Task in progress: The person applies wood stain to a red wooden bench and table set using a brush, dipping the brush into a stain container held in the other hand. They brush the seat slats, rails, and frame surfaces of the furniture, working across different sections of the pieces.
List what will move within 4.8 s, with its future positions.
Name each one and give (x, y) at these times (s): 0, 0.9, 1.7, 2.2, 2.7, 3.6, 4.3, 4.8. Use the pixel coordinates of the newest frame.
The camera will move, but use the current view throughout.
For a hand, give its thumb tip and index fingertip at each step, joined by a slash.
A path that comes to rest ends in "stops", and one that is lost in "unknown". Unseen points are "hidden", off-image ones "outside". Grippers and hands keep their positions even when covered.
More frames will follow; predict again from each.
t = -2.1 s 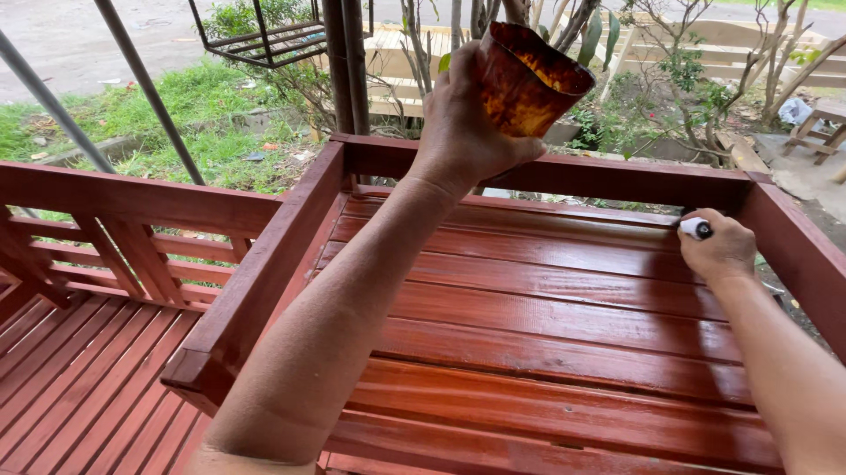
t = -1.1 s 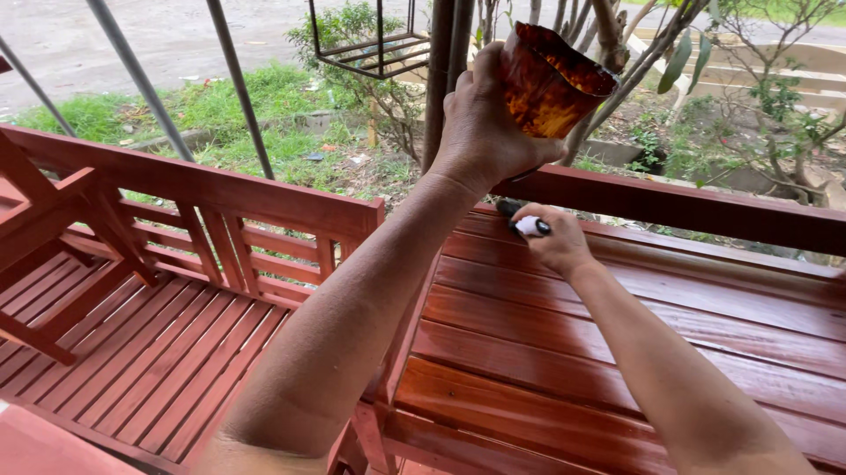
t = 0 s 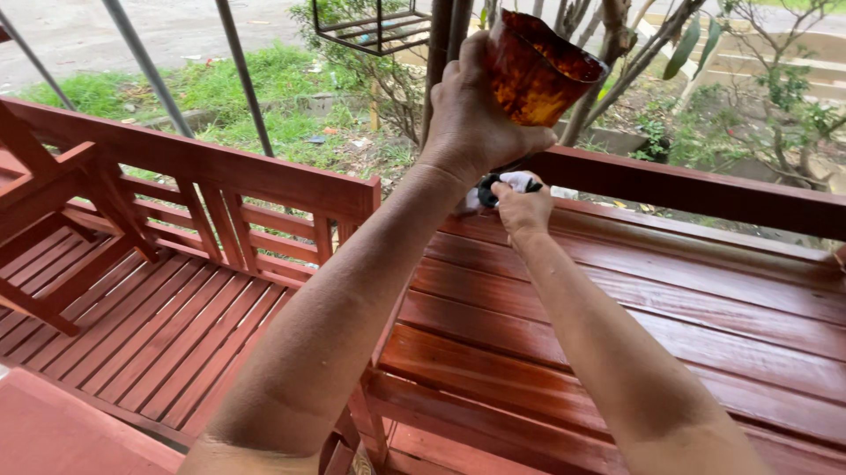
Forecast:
cut plastic stain container: (542, 73) (651, 129) (519, 100) (489, 97) (519, 101) (501, 85) (622, 130) (626, 106)
cloth-wrapped paintbrush: (494, 189) outside (536, 191) (492, 192) (513, 195) (508, 176) (783, 258) outside
left hand: (546, 137)/(488, 33) (655, 193)/(605, 93) (531, 166)/(462, 59) (505, 160)/(441, 62) (529, 168)/(459, 54) (517, 149)/(448, 45) (627, 194)/(574, 86) (631, 174)/(581, 72)
right hand: (490, 176)/(497, 171) outside (531, 180)/(543, 173) (492, 177)/(498, 174) (498, 196)/(503, 184) (505, 163)/(514, 150) (787, 242)/(811, 240) outside

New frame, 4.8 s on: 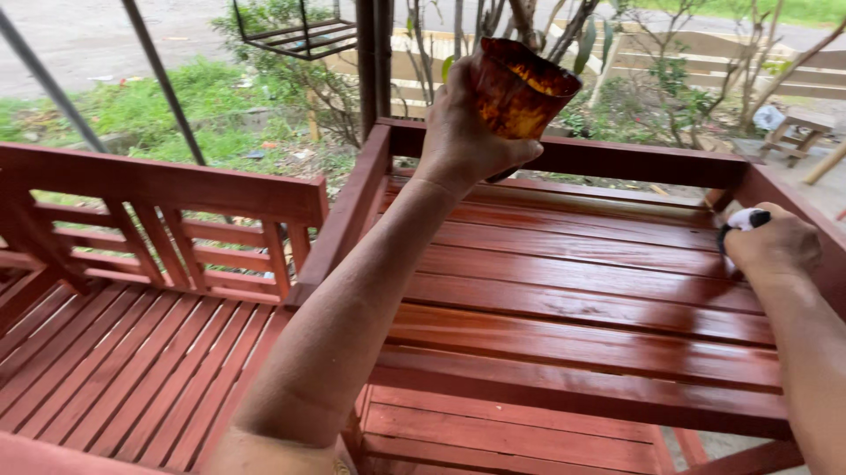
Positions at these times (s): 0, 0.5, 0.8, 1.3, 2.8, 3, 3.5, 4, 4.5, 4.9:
cut plastic stain container: (522, 92) (443, 85) (419, 101) (446, 99) (446, 160) (405, 176) (410, 202) (536, 236) (618, 271) (586, 269)
cloth-wrapped paintbrush: (735, 232) (473, 216) (418, 212) (414, 249) (543, 300) (443, 303) (412, 315) (657, 347) outside (828, 377)
left hand: (534, 148)/(483, 66) (458, 143)/(393, 51) (436, 158)/(365, 65) (462, 161)/(393, 68) (468, 227)/(387, 118) (431, 237)/(351, 135) (429, 264)/(355, 164) (560, 297)/(493, 200) (642, 337)/(566, 227) (612, 333)/(539, 229)
right hand: (729, 224)/(752, 212) (471, 208)/(481, 207) (417, 204)/(426, 204) (418, 239)/(424, 238) (547, 291)/(559, 288) (444, 296)/(457, 297) (414, 305)/(424, 309) (666, 338)/(680, 332) outside (824, 370)/outside

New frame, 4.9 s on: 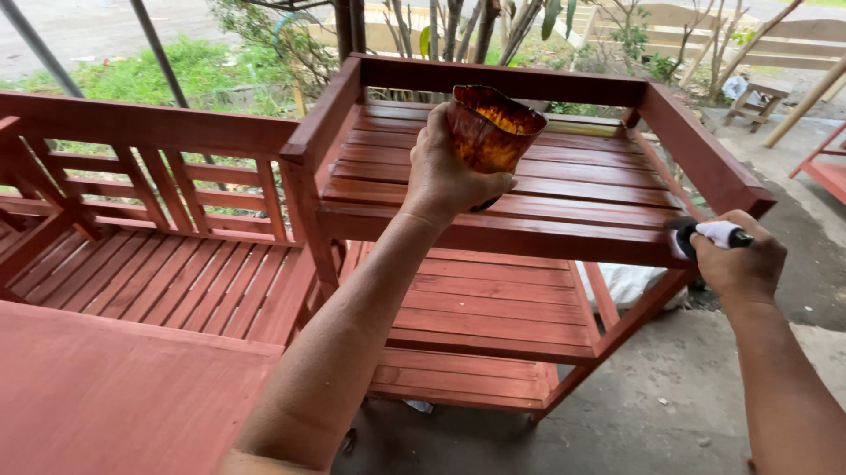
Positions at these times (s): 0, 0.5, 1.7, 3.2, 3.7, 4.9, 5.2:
cut plastic stain container: (493, 132) (350, 105) (281, 60) (385, 216) (417, 236) (276, 172) (275, 170)
cloth-wrapped paintbrush: (695, 237) (443, 220) (362, 158) (446, 191) (437, 248) (409, 255) (366, 249)
left hand: (512, 178)/(461, 106) (377, 151)/(317, 82) (314, 109)/(249, 40) (406, 258)/(352, 185) (437, 278)/(391, 203) (312, 210)/(247, 154) (310, 209)/(248, 151)
right hand: (692, 233)/(709, 231) (448, 215)/(457, 215) (370, 169)/(364, 154) (459, 199)/(452, 180) (450, 256)/(436, 243) (419, 263)/(425, 253) (370, 255)/(372, 247)

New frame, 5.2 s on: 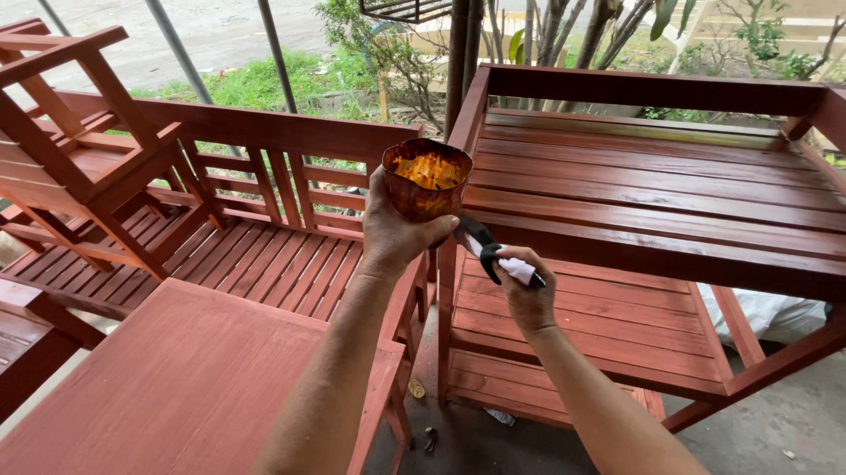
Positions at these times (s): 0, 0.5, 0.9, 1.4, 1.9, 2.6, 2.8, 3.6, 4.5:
cut plastic stain container: (426, 179) (523, 183) (614, 191) (646, 201) (603, 190) (464, 186) (435, 193) (434, 187) (640, 200)
cloth-wrapped paintbrush: (492, 259) (604, 276) (766, 301) outside outside (551, 281) (496, 270) (464, 274) (744, 320)
left hand: (456, 218)/(401, 161) (550, 227)/(500, 159) (638, 236)/(586, 165) (669, 246)/(618, 175) (626, 236)/(576, 165) (487, 228)/(438, 162) (458, 233)/(406, 170) (459, 230)/(398, 165) (660, 245)/(610, 177)
right hand: (494, 265)/(499, 257) (609, 284)/(617, 279) (766, 309)/(787, 305) outside outside (535, 285)/(550, 283) (480, 278)/(494, 273) (460, 283)/(458, 274) (742, 335)/(755, 323)

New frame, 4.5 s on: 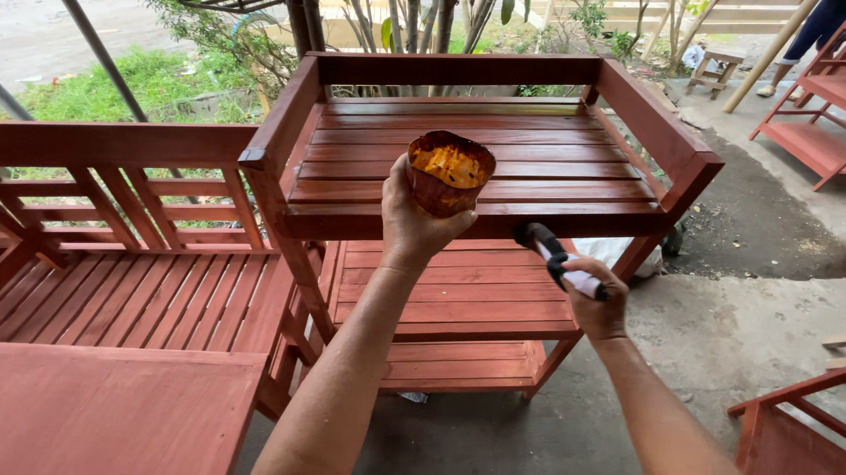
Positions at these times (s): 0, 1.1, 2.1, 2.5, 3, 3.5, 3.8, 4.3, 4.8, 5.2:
cut plastic stain container: (448, 172) (426, 166) (239, 180) (226, 179) (307, 182) (316, 135) (291, 146) (405, 141) (460, 142) (481, 139)
cloth-wrapped paintbrush: (560, 264) (649, 263) (340, 267) (312, 271) (410, 259) (364, 254) (350, 242) (503, 245) (663, 237) (669, 195)
left hand: (472, 210)/(419, 153) (452, 207)/(395, 147) (277, 217)/(199, 160) (265, 215)/(180, 158) (336, 220)/(275, 162) (356, 173)/(279, 121) (335, 180)/(250, 133) (437, 177)/(373, 125) (487, 178)/(426, 125) (510, 177)/(444, 121)
right hand: (561, 277)/(567, 265) (639, 264)/(651, 262) (335, 275)/(340, 268) (310, 282)/(309, 271) (413, 261)/(414, 255) (364, 263)/(366, 250) (347, 245)/(351, 237) (505, 251)/(513, 246) (666, 240)/(677, 234) (675, 196)/(674, 187)

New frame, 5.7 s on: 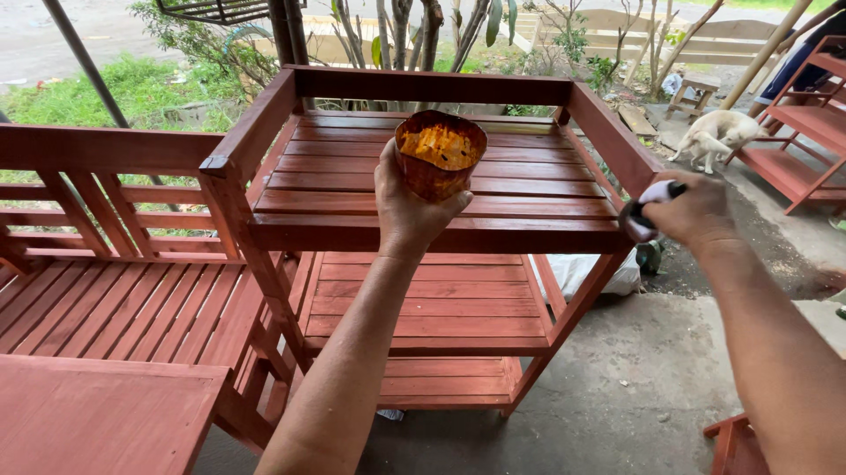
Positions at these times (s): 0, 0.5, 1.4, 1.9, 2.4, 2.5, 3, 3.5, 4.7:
cut plastic stain container: (439, 154) (390, 149) (212, 154) (252, 201) (303, 273) (302, 283) (316, 296) (338, 292) (386, 254)
cloth-wrapped paintbrush: (644, 210) (613, 204) (308, 207) (367, 199) (309, 251) (306, 276) (312, 301) (339, 307) (400, 267)
left hand: (469, 192)/(403, 135) (419, 188)/(349, 128) (255, 196)/(162, 135) (283, 239)/(216, 181) (319, 305)/(268, 246) (322, 313)/(271, 253) (330, 331)/(298, 270) (350, 327)/(325, 274) (398, 274)/(374, 238)
right hand: (646, 202)/(649, 184) (612, 193)/(618, 187) (308, 202)/(312, 198) (367, 195)/(369, 182) (324, 257)/(308, 241) (322, 282)/(307, 272) (327, 308)/(312, 301) (348, 324)/(337, 317) (410, 274)/(399, 269)

